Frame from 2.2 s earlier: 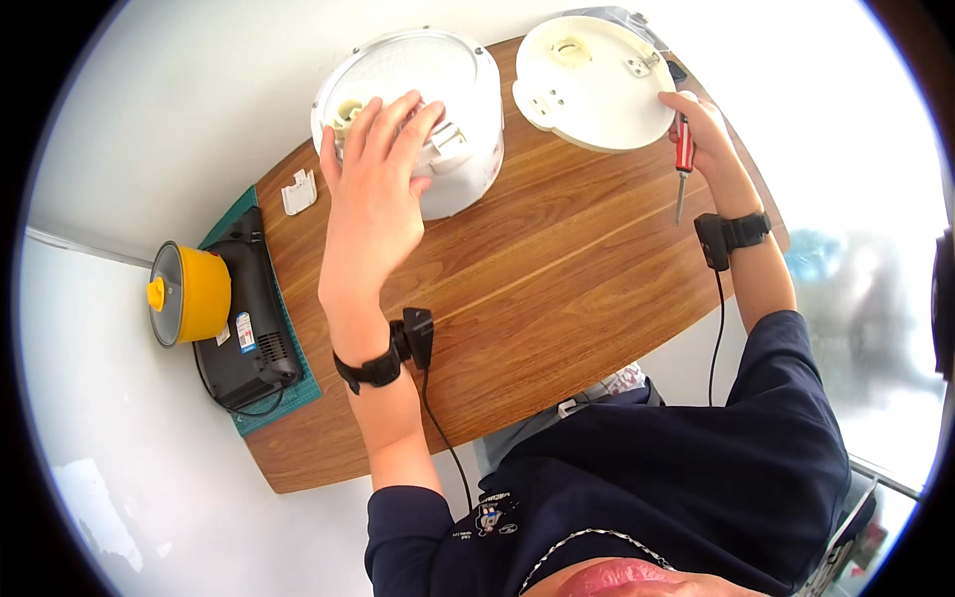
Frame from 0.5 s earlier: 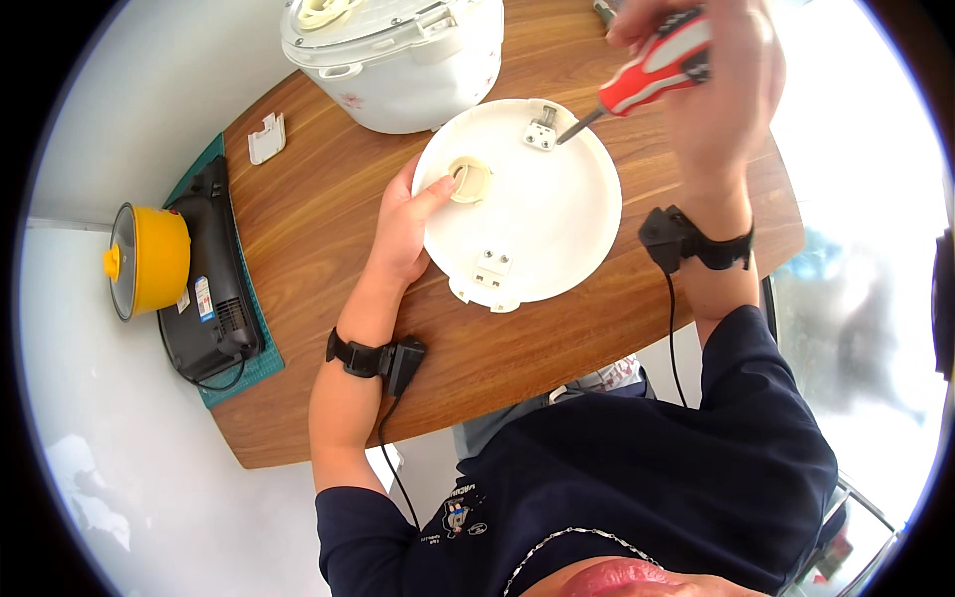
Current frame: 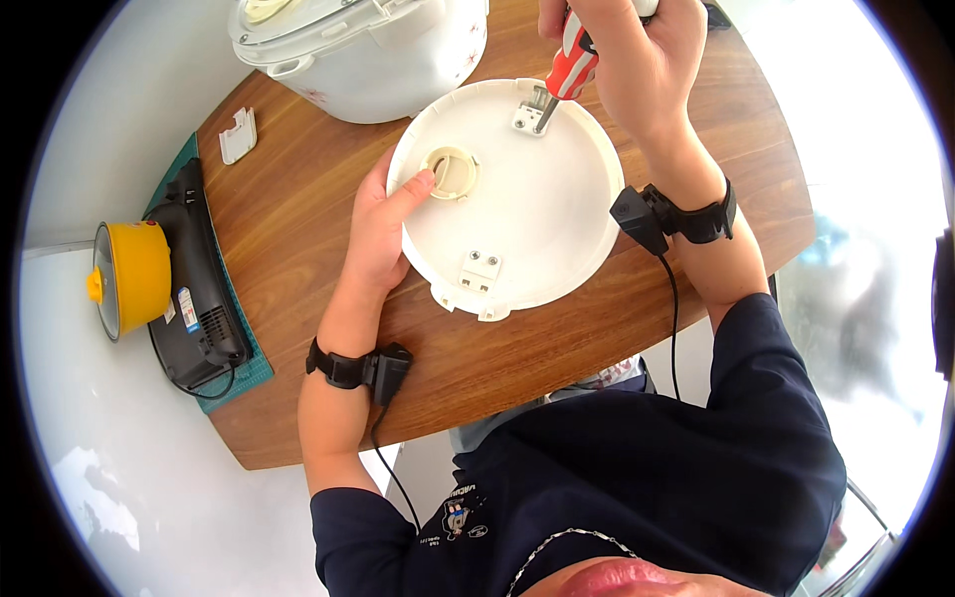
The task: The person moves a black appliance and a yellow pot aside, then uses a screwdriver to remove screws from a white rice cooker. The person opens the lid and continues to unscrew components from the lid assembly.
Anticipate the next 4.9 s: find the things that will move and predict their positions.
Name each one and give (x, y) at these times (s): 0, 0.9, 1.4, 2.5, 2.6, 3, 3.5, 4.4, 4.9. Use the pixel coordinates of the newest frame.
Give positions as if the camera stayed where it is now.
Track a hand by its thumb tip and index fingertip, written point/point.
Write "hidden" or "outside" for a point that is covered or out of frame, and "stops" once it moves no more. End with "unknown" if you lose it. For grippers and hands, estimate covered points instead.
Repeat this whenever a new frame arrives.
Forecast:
stars-and-stripes screwdriver: (575, 67) (553, 90) (566, 66) (556, 53) (556, 46) (557, 56) (563, 44) (542, 58) (545, 60)
right hand: outside (518, 57)/(565, 29) (565, 23)/outside (565, 36)/outside (550, 22)/outside (592, 33)/outside (562, 22)/outside (525, 23)/outside (538, 7)/outside

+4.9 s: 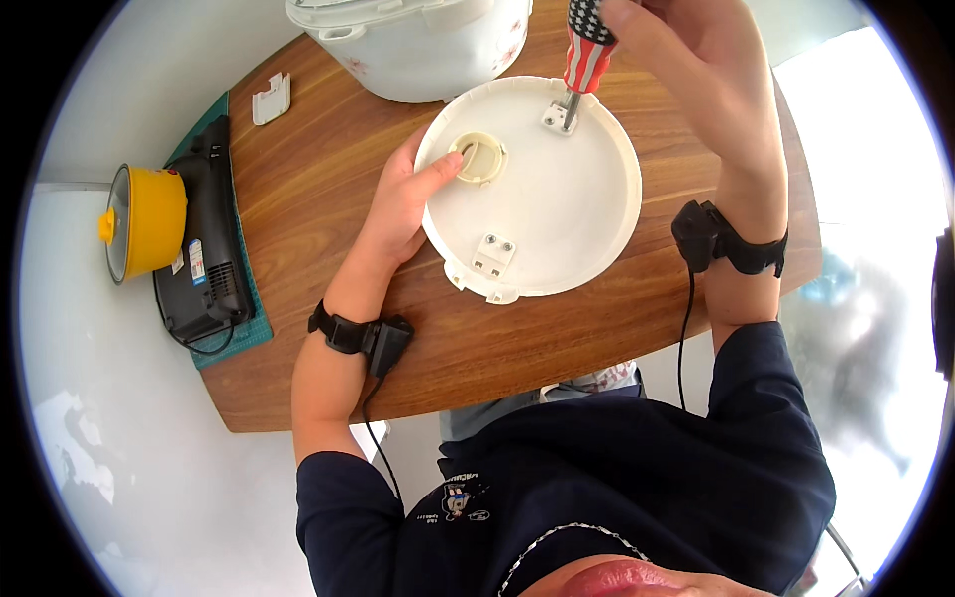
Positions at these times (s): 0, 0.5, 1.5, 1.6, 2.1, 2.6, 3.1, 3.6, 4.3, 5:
stars-and-stripes screwdriver: (586, 61) (584, 62) (586, 63) (592, 58) (597, 65) (616, 61) (666, 13) (684, 24) (670, 17) (678, 3)
small metal screw: (566, 128) (566, 130) (566, 132) (567, 132) (568, 133) (565, 132) (593, 46) (622, 50) (603, 45) (573, 36)
left hand: (462, 154)/(473, 128) (462, 154)/(473, 127) (462, 153)/(473, 127) (463, 153)/(474, 127) (462, 153)/(474, 129) (463, 152)/(475, 127) (464, 154)/(471, 128) (463, 155)/(470, 128) (463, 154)/(472, 130) (438, 128)/(431, 97)
right hand: (587, 13)/outside (586, 15)/outside (596, 8)/outside outside (601, 18)/outside (656, 10)/outside outside outside outside outside

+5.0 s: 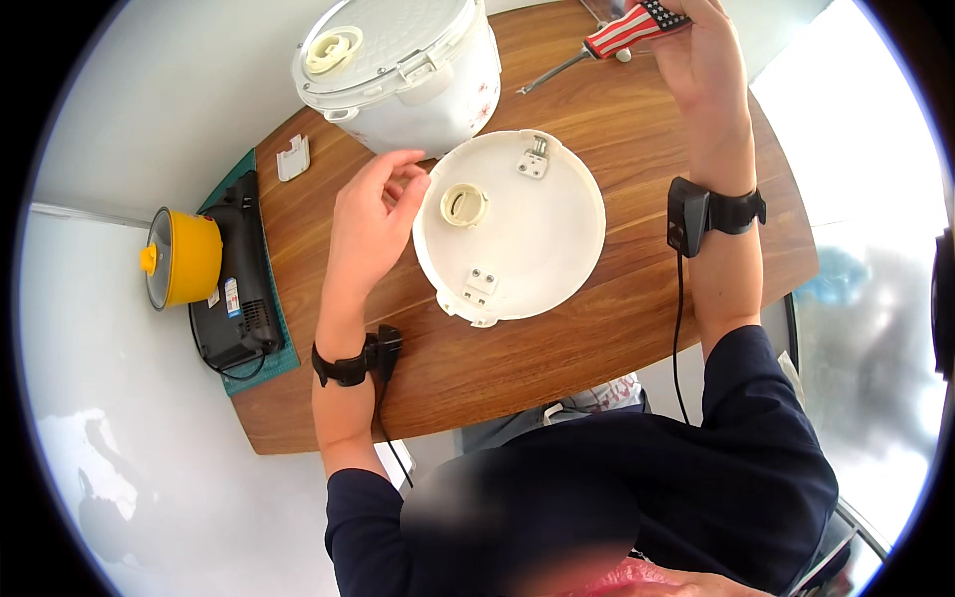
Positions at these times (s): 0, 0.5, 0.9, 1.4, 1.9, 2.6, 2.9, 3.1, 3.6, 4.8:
stars-and-stripes screwdriver: (615, 36) (587, 51) (586, 59) (585, 68) (585, 76) hidden hidden hidden hidden (653, 103)
small metal screw: (521, 91) (510, 130) (475, 151) (462, 166) (540, 121) (583, 101) stops
cream steam vent gasket: (330, 51) (330, 51) (330, 51) (330, 51) (330, 51) (330, 51) (341, 53) (336, 58) (336, 57) (583, 45)
left hand: (427, 182)/(421, 156) (475, 142)/(477, 129) (461, 154)/(471, 154) (460, 156)/(473, 171) (437, 141)/(459, 142) (331, 38)/(333, 7) (342, 63)/(344, 37) (337, 60)/(330, 39) (331, 58)/(321, 42) (566, 58)/(573, 12)
right hand: outside outside (542, 140)/(516, 113) (487, 159)/(476, 146) (549, 82)/(543, 75) (590, 92)/(588, 93) (591, 81)/(590, 81) (589, 79)/(587, 74) (592, 76)/(591, 63) (571, 23)/(579, 29)

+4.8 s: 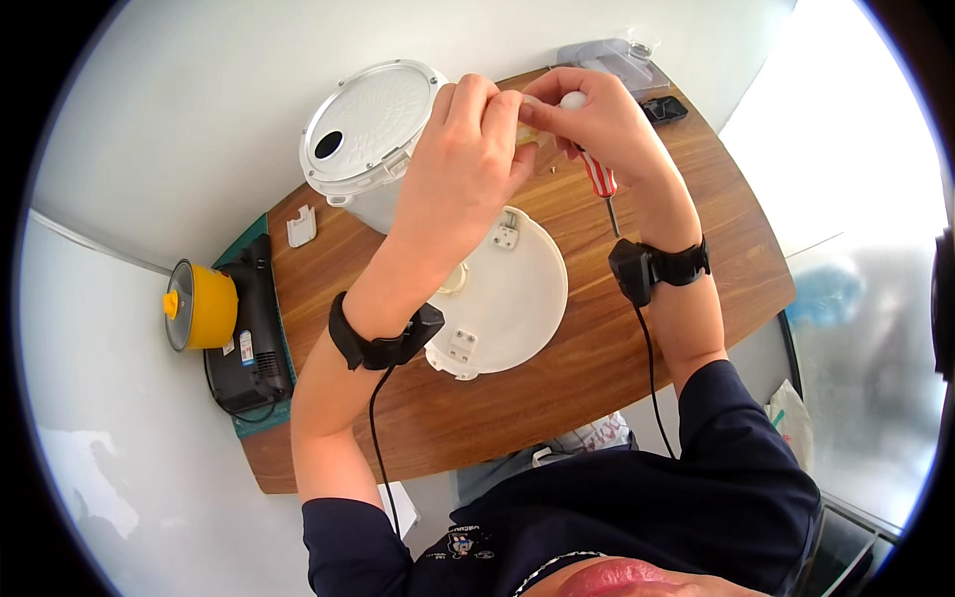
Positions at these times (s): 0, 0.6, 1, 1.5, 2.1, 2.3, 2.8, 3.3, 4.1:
stars-and-stripes screwdriver: (598, 169) (594, 137) (591, 118) (501, 193) (484, 201) (480, 203) (478, 208) (463, 218) (477, 206)
left hand: (515, 143)/(514, 102) (362, 190)/(358, 169) (408, 233)/(401, 199) (431, 234)/(408, 241) (441, 246)/(455, 236) (434, 246)/(453, 239) (438, 232)/(457, 236) stops
right hand: (518, 108)/(531, 109) (538, 120)/(552, 119) (556, 35)/(555, 24) (490, 123)/(472, 130) (471, 135)/(449, 141) (466, 135)/(448, 145) (461, 144)/(443, 152) (452, 171)/(438, 155) (462, 140)/(447, 99)

